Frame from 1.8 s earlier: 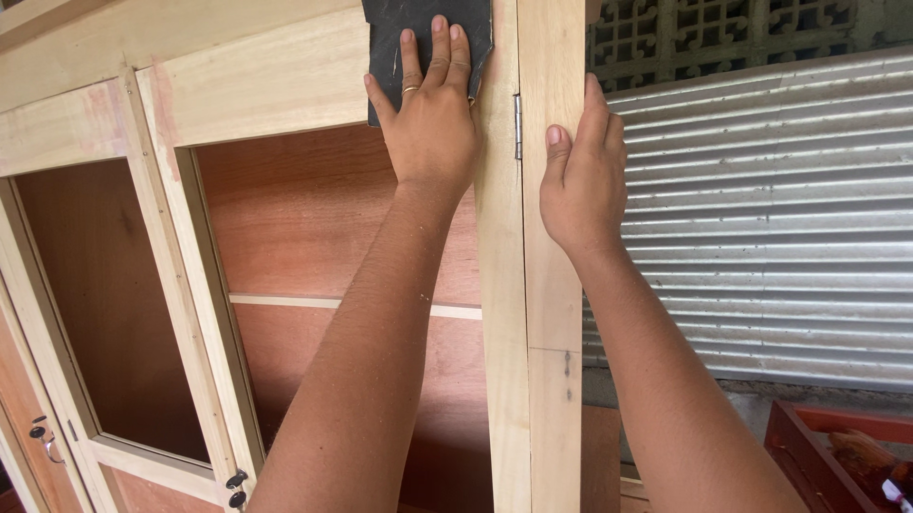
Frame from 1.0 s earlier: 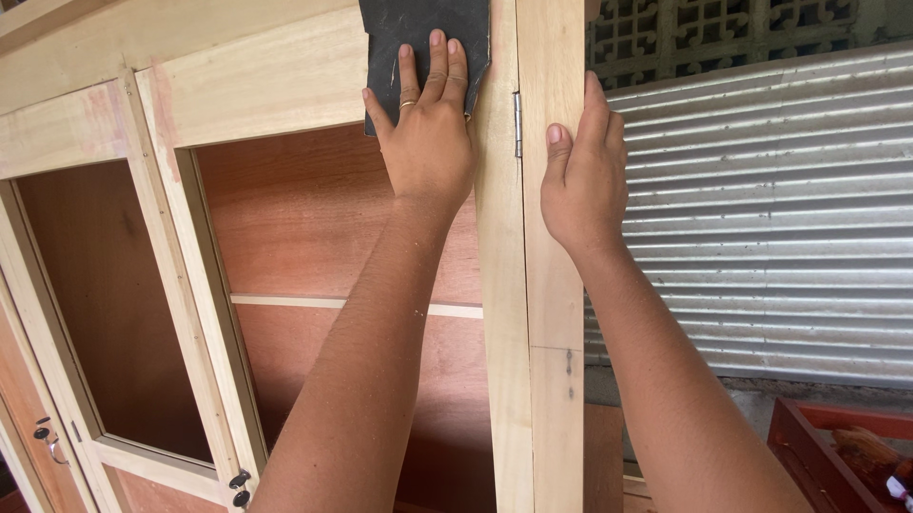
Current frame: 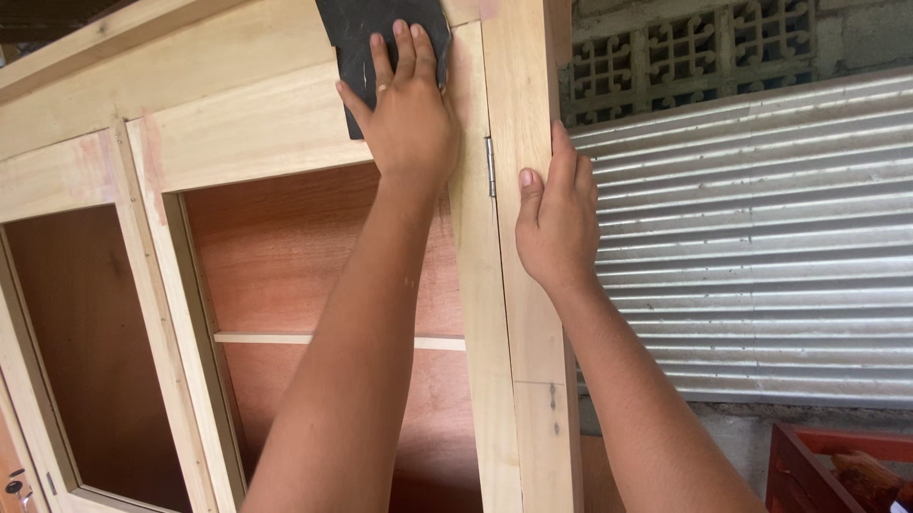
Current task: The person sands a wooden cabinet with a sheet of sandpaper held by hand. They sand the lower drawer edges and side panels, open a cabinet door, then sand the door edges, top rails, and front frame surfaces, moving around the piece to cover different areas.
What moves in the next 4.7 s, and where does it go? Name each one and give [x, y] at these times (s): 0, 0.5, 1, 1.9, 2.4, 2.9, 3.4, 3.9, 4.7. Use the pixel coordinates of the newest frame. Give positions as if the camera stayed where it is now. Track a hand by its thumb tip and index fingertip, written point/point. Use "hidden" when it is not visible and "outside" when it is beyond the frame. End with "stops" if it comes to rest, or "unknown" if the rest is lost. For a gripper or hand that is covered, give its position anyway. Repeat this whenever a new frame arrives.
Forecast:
black sandpaper sheet with tan backing: [388, 57] [394, 61] [398, 60] [406, 105] [422, 105] [424, 103] [414, 105] [402, 87] [404, 110]
left hand: [434, 70]/outside [426, 87]/[422, 19] [433, 73]/[420, 4] [443, 145]/[437, 91] [425, 167]/[452, 87] [427, 167]/[457, 89] [416, 178]/[441, 102] [437, 109]/[430, 46] [428, 152]/[429, 81]
right hand: [529, 174]/[561, 122] [531, 173]/[564, 124] [532, 172]/[564, 122] [530, 168]/[560, 123] [530, 169]/[562, 124] [528, 172]/[560, 128] [528, 175]/[558, 131] [532, 177]/[564, 133] [537, 189]/[565, 145]

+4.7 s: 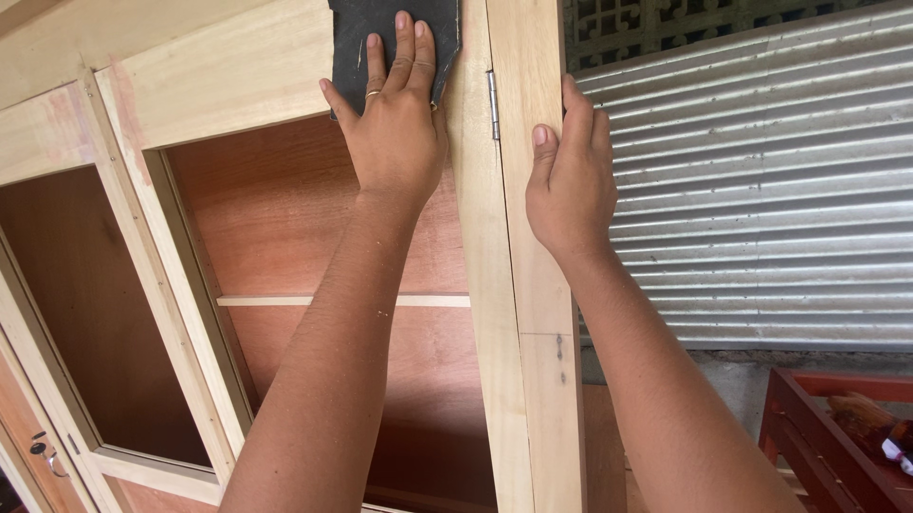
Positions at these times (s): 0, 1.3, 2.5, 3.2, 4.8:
black sandpaper sheet with tan backing: [395, 43] [398, 76] [392, 113] outside outside
left hand: [424, 92]/[423, 7] [428, 145]/[425, 75] [398, 138]/[418, 165] [350, 108]/[383, 110] [254, 12]/outside
right hand: [544, 130]/[574, 79] [552, 128]/[579, 78] [482, 210]/[487, 70] [616, 16]/outside [460, 40]/outside

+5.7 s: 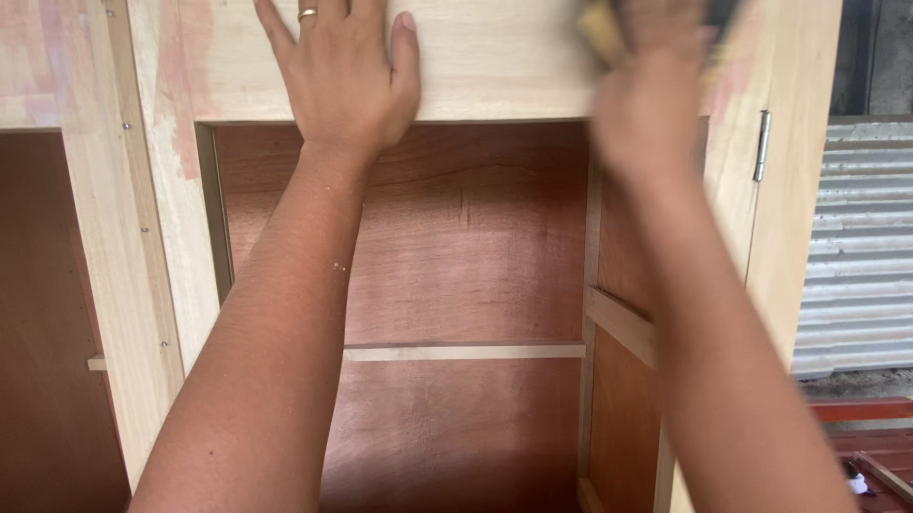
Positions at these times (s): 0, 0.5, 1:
black sandpaper sheet with tan backing: [659, 17] outside [649, 93]
right hand: [629, 75]/outside [650, 72]/outside [653, 113]/[648, 18]

